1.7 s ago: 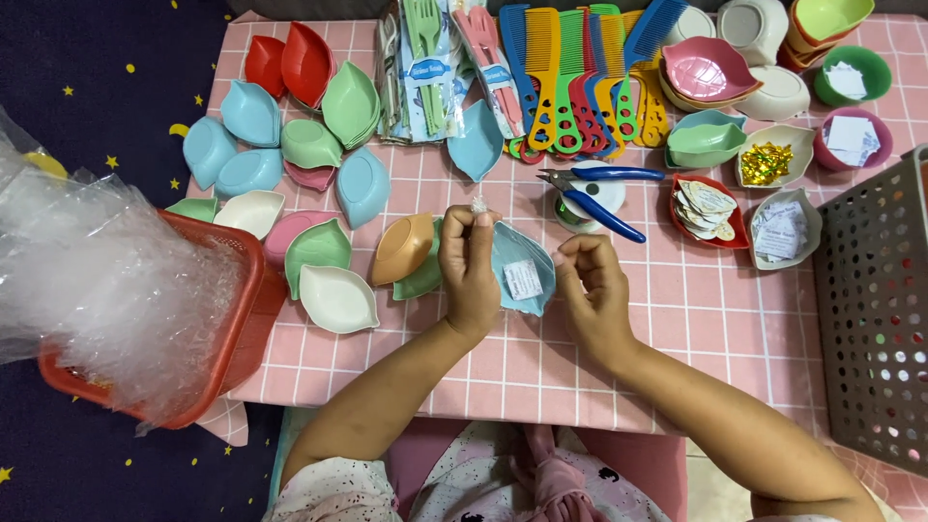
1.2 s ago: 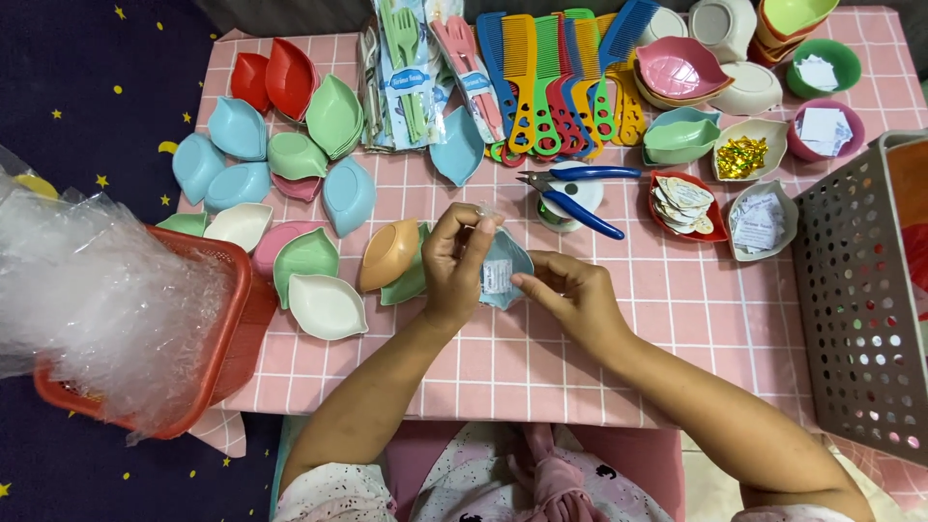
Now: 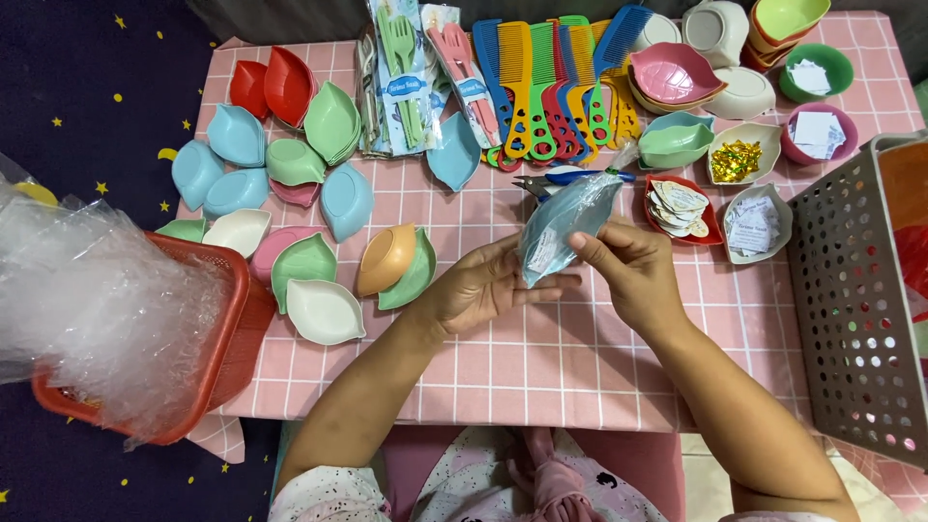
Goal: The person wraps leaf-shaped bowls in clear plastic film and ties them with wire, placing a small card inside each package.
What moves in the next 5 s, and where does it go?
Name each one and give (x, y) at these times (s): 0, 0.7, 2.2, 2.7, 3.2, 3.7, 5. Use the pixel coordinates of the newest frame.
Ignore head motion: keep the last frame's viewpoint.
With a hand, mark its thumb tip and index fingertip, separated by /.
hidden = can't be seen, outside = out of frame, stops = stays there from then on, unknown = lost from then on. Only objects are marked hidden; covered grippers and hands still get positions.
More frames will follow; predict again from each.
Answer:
blue leaf bowl wrapped in film: (566, 228) (589, 258) outside outside hidden hidden hidden
left hand: (519, 254)/(558, 230) (539, 267)/(567, 260) (530, 250)/(562, 257) (530, 253)/(560, 257) (526, 260)/(549, 258) (529, 262)/(546, 260) (326, 161)/(277, 137)
right hand: (574, 237)/(569, 249) (653, 211)/(621, 221) unknown

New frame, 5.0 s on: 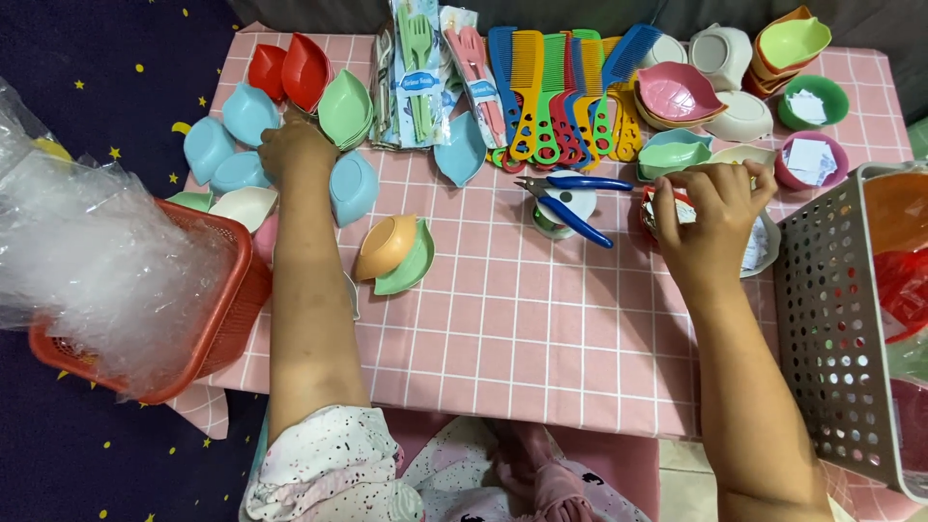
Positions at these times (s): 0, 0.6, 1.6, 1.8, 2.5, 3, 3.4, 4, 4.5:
green leaf bowl: hidden (284, 104) (541, 295) (543, 298) (567, 302) stops
left hand: (335, 148)/(290, 120) (317, 123)/(251, 90) (518, 280)/(527, 292) (509, 291)/(510, 299) (541, 297)/(533, 292) (543, 309)/(541, 291) (542, 310)/(540, 288) (532, 304)/(532, 287) (224, 296)/(181, 293)
right hand: (664, 178)/(671, 188) (769, 162)/(766, 167) (745, 256)/(750, 246) (745, 255)/(751, 244) (756, 233)/(752, 220) (592, 288)/(580, 283) (579, 295)/(577, 295) (608, 281)/(608, 281) (598, 292)/(617, 287)

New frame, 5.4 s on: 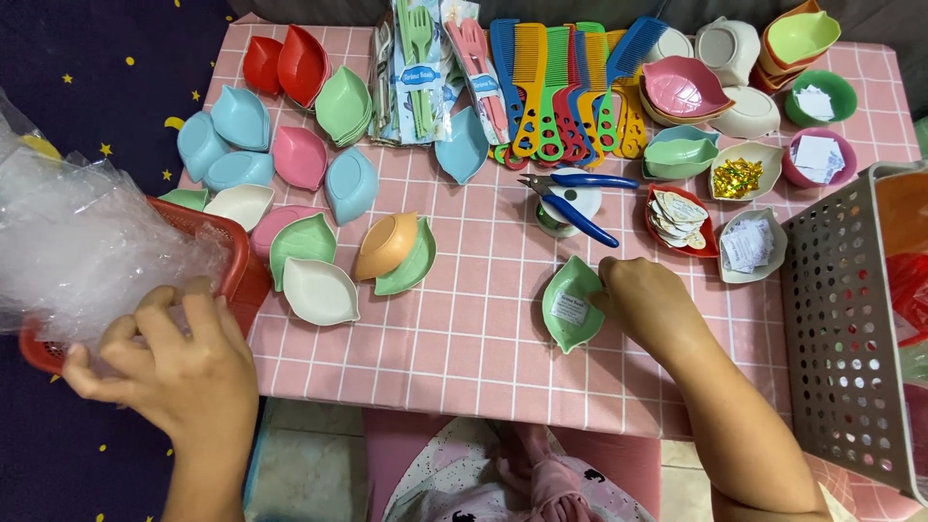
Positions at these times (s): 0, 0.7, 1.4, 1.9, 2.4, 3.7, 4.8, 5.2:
green leaf bowl: (574, 304) (603, 306) (603, 308) (607, 307) (621, 310) (600, 234) (570, 272) (583, 268)
small white printed card: (568, 309) (599, 310) (599, 312) (603, 310) (617, 311) (594, 234) (563, 280) (576, 273)
clear plastic bag: hidden (132, 285) (326, 339) (454, 375) (552, 359) (558, 347) (518, 349) (518, 354)
left hand: (183, 289)/(191, 296) (126, 303)/(139, 315) unknown
right hand: (596, 299)/(615, 291) (636, 288)/(644, 294) (632, 285)/(641, 291) (637, 287)/(651, 295) (645, 282)/(645, 279) (648, 212)/(627, 177) (598, 247)/(579, 219) (617, 241)/(599, 212)

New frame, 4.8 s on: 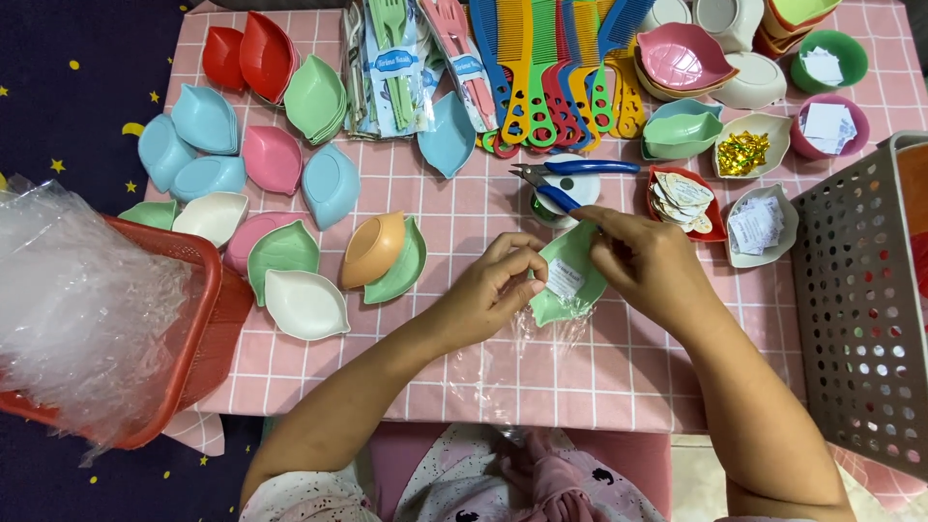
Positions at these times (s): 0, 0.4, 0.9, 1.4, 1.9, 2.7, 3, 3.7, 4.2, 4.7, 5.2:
green leaf bowl: (570, 273) (584, 267) (571, 277) (546, 289) (537, 305) (511, 319) (518, 324) (534, 309) stops
small white printed card: (563, 280) (577, 271) (564, 284) (538, 301) (530, 307) (506, 316) (516, 327) (532, 313) (532, 325) stops
clear plastic bag: (519, 355) (519, 363) (520, 356) (515, 329) (516, 324) (511, 306) (521, 309) (533, 294) (534, 302) stops
blue-handled wire cutters: (563, 180) (563, 180) (563, 180) (563, 180) (563, 180) (563, 180) (563, 180) (563, 180) (565, 183) (599, 176) (570, 198)
left hand: (538, 287)/(541, 283) (539, 287)/(541, 283) (547, 290)/(547, 286) (542, 280)/(544, 276) (532, 273)/(535, 261) (519, 246)/(519, 246) (537, 271)/(538, 261) (520, 249)/(520, 236) (522, 248)/(513, 228) (521, 233)/(519, 224) (535, 208)/(532, 201)
right hand: (599, 242)/(577, 212) (618, 233)/(598, 203) (599, 247)/(579, 220) (578, 257)/(565, 249) (567, 265)/(562, 261) (543, 280)/(545, 288) (546, 274)/(545, 275) (566, 247)/(565, 241) (566, 221)/(591, 156) (585, 216)/(595, 175) (560, 236)/(562, 196)

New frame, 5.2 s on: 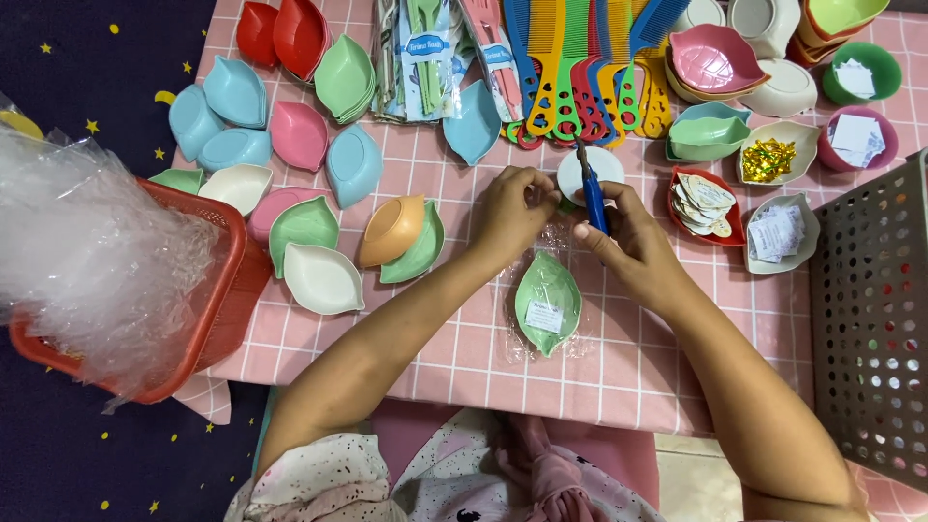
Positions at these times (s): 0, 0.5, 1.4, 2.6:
blue-handled wire cutters: (592, 191) (612, 179) (608, 183) (592, 240)
left hand: (555, 200)/(552, 194) (544, 208)/(544, 205) (549, 206)/(549, 200) (536, 206)/(549, 201)
right hand: (579, 228)/(584, 188) (598, 211)/(611, 176) (589, 215)/(604, 179) (586, 251)/(585, 270)

